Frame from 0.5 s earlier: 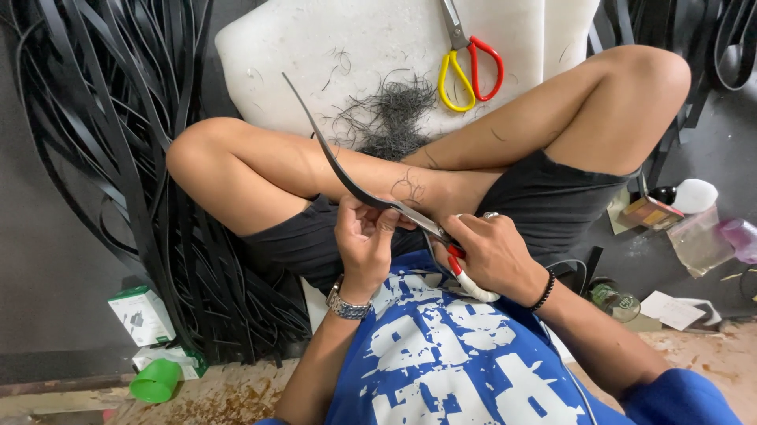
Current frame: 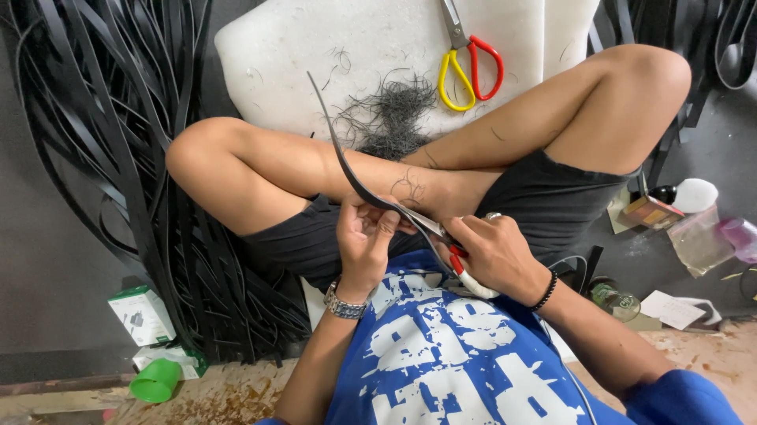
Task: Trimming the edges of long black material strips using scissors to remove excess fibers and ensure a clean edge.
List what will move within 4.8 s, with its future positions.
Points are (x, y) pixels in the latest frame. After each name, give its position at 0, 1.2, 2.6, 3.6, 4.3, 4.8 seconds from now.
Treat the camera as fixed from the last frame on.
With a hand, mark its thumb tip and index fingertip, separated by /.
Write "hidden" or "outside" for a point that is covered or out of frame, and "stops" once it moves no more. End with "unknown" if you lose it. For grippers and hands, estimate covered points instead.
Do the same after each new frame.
long black strip: (384, 205) (423, 226) (433, 244) (447, 269) (458, 279) (473, 288)
scissors with red and white handles: (450, 243) (466, 235) (449, 240) (444, 238) (446, 235) (446, 242)
left hand: (393, 211)/(385, 200) (412, 219)/(408, 207) (407, 219)/(402, 208) (384, 200)/(381, 195) (397, 208)/(397, 200) (382, 197)/(382, 192)
right hand: (441, 247)/(446, 239) (442, 234)/(458, 242) (438, 237)/(453, 237) (438, 238)/(446, 234) (436, 230)/(447, 230) (421, 236)/(437, 246)

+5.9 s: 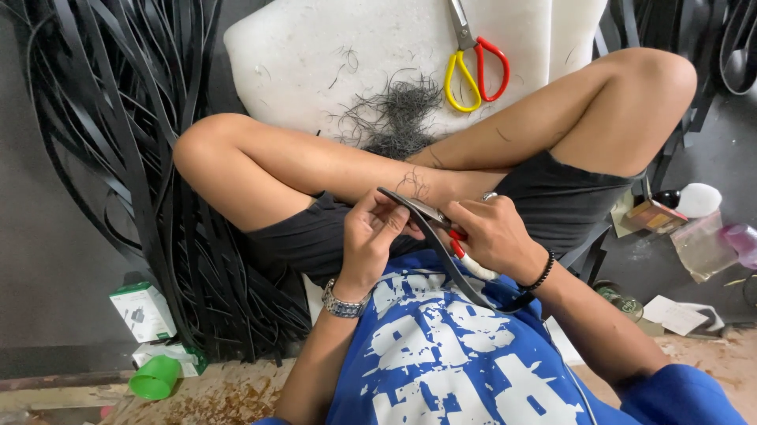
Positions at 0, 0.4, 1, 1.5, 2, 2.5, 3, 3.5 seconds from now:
long black strip: (491, 305) (491, 311) (491, 310) (492, 311) (490, 307) (485, 302) (468, 257) (463, 216)
scissors with red and white handles: (452, 234) (453, 234) (452, 231) (450, 234) (463, 219) (471, 202) (502, 181) (547, 153)
left hand: (403, 207)/(405, 207) (410, 214)/(412, 215) (411, 213)/(414, 214) (408, 213)/(412, 211) (410, 208)/(412, 208) (405, 208)/(406, 210) (377, 197)/(372, 186) (353, 172)/(349, 159)
right hand: (446, 227)/(450, 227) (441, 230)/(452, 229) (435, 227)/(446, 227) (434, 230)/(444, 225) (427, 209)/(431, 211) (442, 202)/(444, 210) (497, 193)/(507, 171) (511, 206)/(518, 178)

